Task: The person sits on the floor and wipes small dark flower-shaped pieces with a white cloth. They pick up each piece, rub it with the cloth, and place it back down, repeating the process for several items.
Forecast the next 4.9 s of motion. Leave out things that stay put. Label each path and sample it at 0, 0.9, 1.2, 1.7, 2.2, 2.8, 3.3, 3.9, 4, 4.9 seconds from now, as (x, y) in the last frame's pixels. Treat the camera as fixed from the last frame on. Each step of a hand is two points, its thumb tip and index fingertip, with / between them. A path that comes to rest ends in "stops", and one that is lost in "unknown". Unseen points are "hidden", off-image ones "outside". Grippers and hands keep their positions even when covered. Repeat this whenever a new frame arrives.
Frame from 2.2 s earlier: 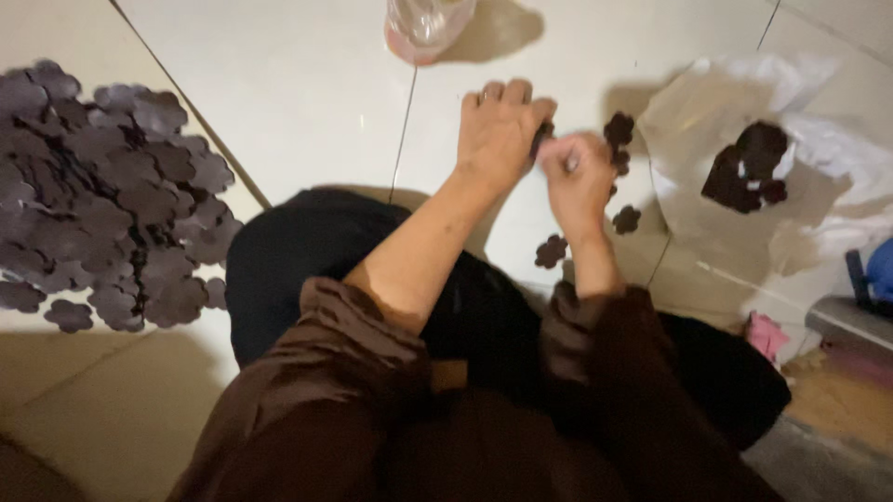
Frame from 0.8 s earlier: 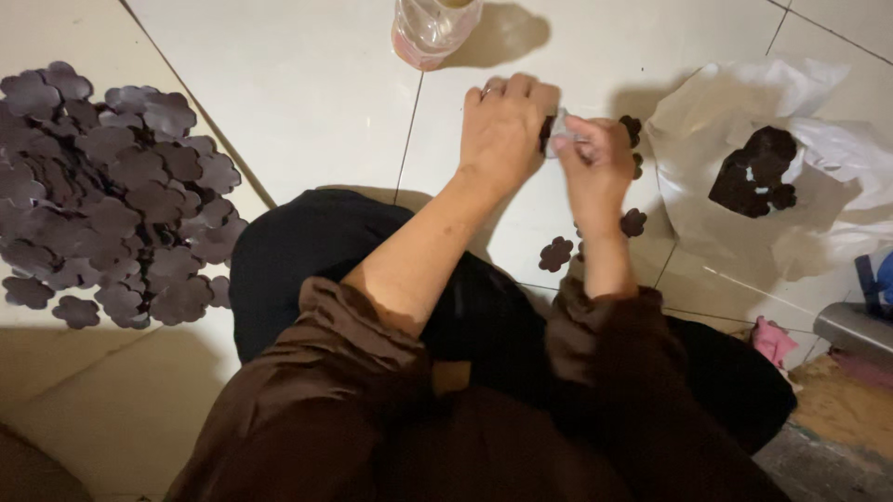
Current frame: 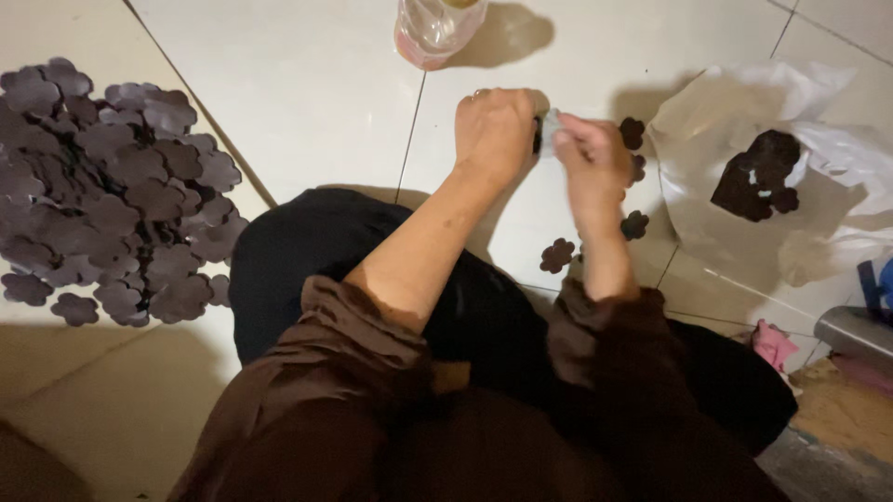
small white cloth: (550, 132) (543, 138) (546, 134) (539, 150) (544, 136) (571, 131) (550, 138) (546, 126) stops
left hand: (531, 128)/(527, 126) (526, 128)/(516, 123) (525, 127)/(514, 122) (523, 125)/(518, 118) (529, 134)/(518, 109) (520, 123)/(523, 112) (530, 138)/(529, 108) (522, 132)/(524, 122) (519, 134)/(519, 124) (524, 137)/(519, 128)
right hand: (561, 132)/(565, 121) (540, 151)/(545, 157) (542, 149)/(547, 147) (531, 159)/(535, 161) (539, 140)/(545, 144) (580, 115)/(588, 115) (549, 126)/(557, 130) (540, 132)/(548, 134) (540, 138)/(547, 140) (542, 133)/(552, 143)

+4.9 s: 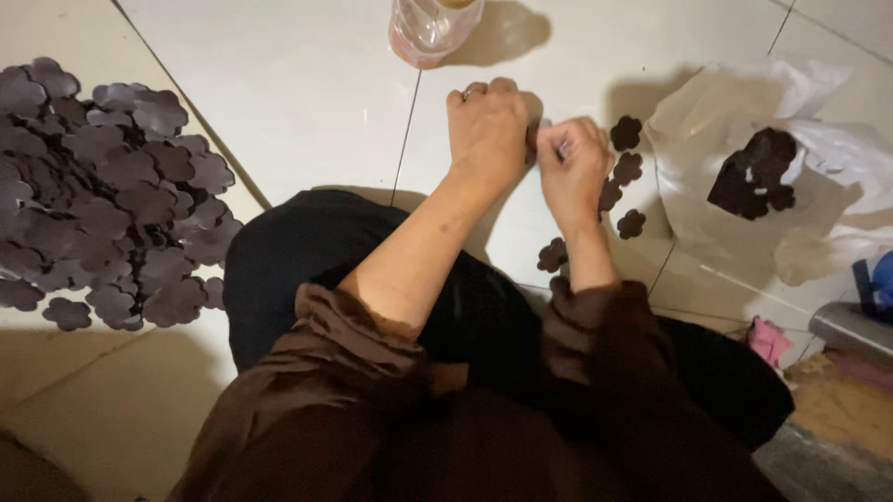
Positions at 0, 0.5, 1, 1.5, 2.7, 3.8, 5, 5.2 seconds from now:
small white cloth: (544, 128) (559, 126) (548, 122) (545, 129) (540, 165) (520, 208) (520, 171) (534, 189)
left hand: (521, 135)/(517, 126) (530, 133)/(517, 121) (525, 132)/(521, 125) (519, 134)/(509, 101) (511, 123)/(511, 109) (512, 129)/(513, 119) (516, 117)/(514, 121) (512, 120)/(514, 129)
right hand: (540, 131)/(549, 141) (559, 114)/(568, 121) (538, 127)/(543, 131) (535, 142)/(542, 144) (565, 145)/(561, 145) (522, 182)/(522, 177) (521, 176)/(522, 177) (536, 186)/(534, 184)

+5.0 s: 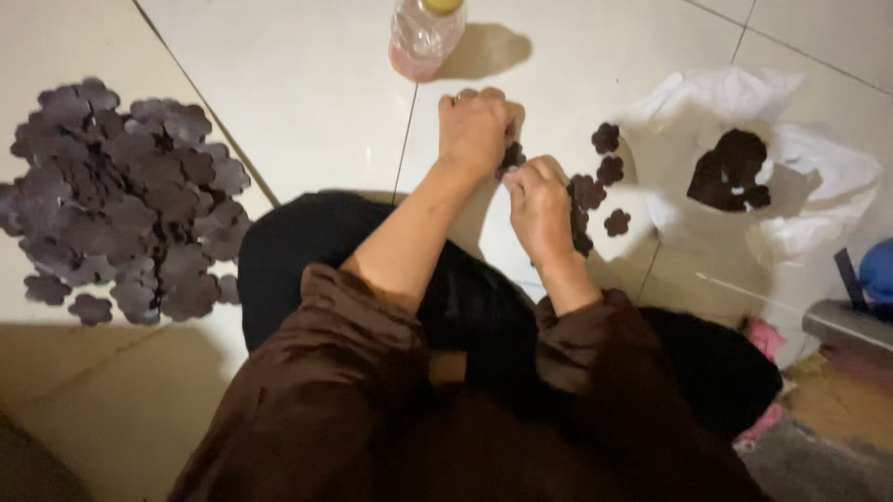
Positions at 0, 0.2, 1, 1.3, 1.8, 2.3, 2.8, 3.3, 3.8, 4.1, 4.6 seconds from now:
small white cloth: (511, 176) (525, 194) (545, 201) (551, 196) (525, 203) (517, 204) (512, 206) (511, 183) (507, 175) (498, 188) (507, 189)
dark flower-shaped piece: (512, 156) (508, 153) (511, 205) (506, 202) (503, 192) (500, 190) (500, 188) (501, 188) (501, 192) (499, 196) (495, 190)
left hand: (505, 129)/(504, 132) (501, 130)/(504, 138) (492, 204)/(505, 183) (496, 187)/(496, 172) (491, 236)/(497, 204) (493, 234)/(496, 191) (493, 234)/(497, 194) (494, 238)/(499, 195) stops
right hand: (512, 181)/(512, 181) (527, 191)/(524, 188) (554, 189)/(560, 172) (563, 183)/(567, 172) (533, 186)/(537, 170) (515, 196)/(523, 194) (518, 197)/(525, 194) (514, 175)/(519, 173) (509, 169)/(518, 170) (502, 184)/(512, 186) (507, 194)/(507, 187)

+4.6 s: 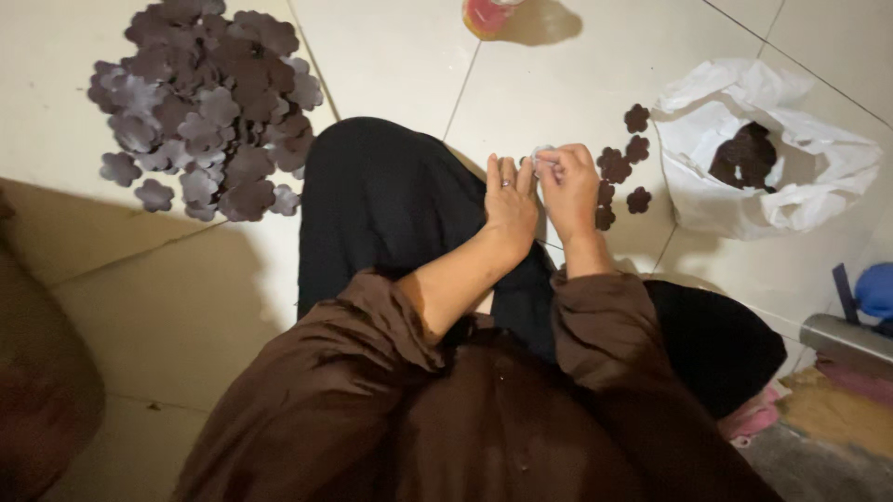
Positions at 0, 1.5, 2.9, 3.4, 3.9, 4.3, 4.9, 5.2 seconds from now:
small white cloth: (541, 158) (550, 174) (561, 167) (539, 158) (540, 152) (549, 189) (542, 192) (548, 169)
left hand: (523, 211)/(533, 171) (524, 208)/(532, 170) (525, 204)/(535, 166) (519, 210)/(538, 168) (520, 210)/(535, 168) (522, 211)/(538, 164) (524, 208)/(533, 175) (538, 189)/(540, 174)
right hand: (541, 163)/(542, 155) (549, 173)/(551, 171) (561, 159)/(562, 157) (537, 159)/(537, 155) (534, 157)/(534, 150) (549, 178)/(550, 175) (542, 176)/(544, 177) (537, 168)/(539, 165)

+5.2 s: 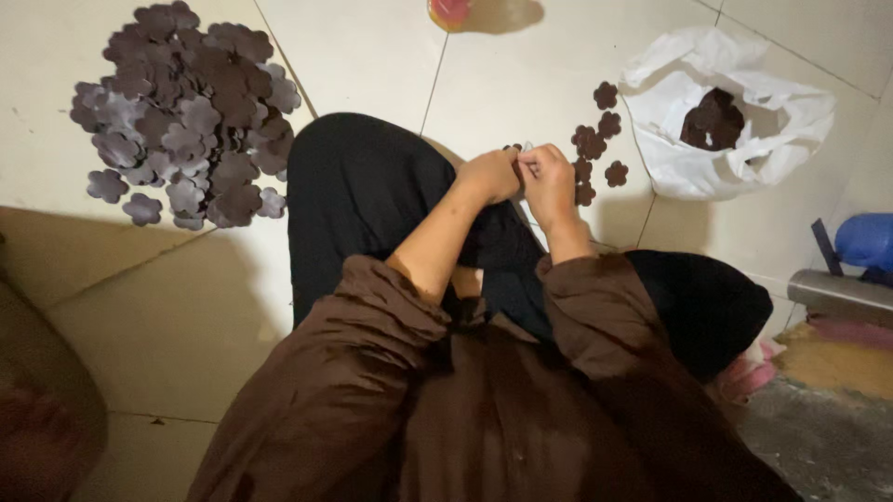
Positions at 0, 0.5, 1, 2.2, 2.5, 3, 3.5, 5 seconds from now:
small white cloth: (526, 151) (522, 165) (521, 157) (578, 171) (586, 158) (580, 159) (586, 155) (557, 95)
dark flower-shaped piece: (512, 153) (516, 155) (514, 156) (534, 134) (556, 149) (547, 185) (293, 83) hidden
dark flower-shaped piece: hidden hidden hidden (558, 172) (558, 172) (558, 172) (558, 172) (519, 118)
left hand: (519, 173)/(519, 159) (526, 167)/(527, 148) (519, 159)/(525, 149) (542, 134)/(545, 126) (537, 148)/(560, 132) (539, 194)/(545, 188) (296, 82)/(294, 65) (508, 107)/(518, 93)
right hand: (515, 151)/(516, 148) (516, 168)/(516, 160) (522, 165)/(515, 157) (576, 152)/(578, 146) (585, 149)/(587, 134) (584, 149)/(586, 135) (590, 146)/(600, 129) (562, 105)/(564, 88)

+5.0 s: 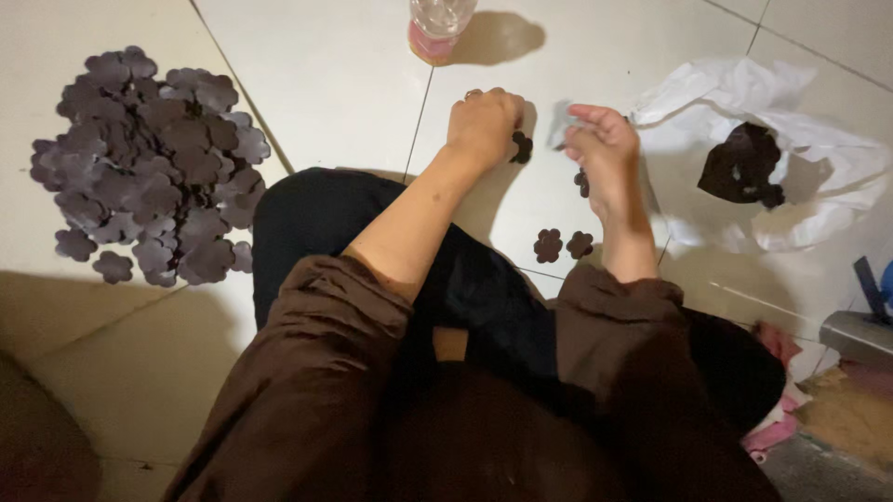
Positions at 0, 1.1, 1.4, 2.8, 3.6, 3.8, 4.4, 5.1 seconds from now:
small white cloth: (561, 124) (583, 103) (581, 101) (587, 96) stops
dark flower-shaped piece: (519, 146) (530, 148) (538, 125) stops
left hand: (506, 135)/(518, 121) (526, 140)/(531, 137) (550, 91)/(555, 80) (558, 111)/(565, 103) (572, 113)/(571, 108) (570, 101)/(570, 95) (578, 100)/(566, 94) (584, 90)/(580, 82)
right hand: (566, 136)/(569, 115) (588, 107)/(599, 97) (597, 110)/(599, 97) (605, 104)/(616, 98) (605, 96)/(604, 75) (609, 95)/(609, 81) (608, 97)/(598, 96) (610, 94)/(596, 102)

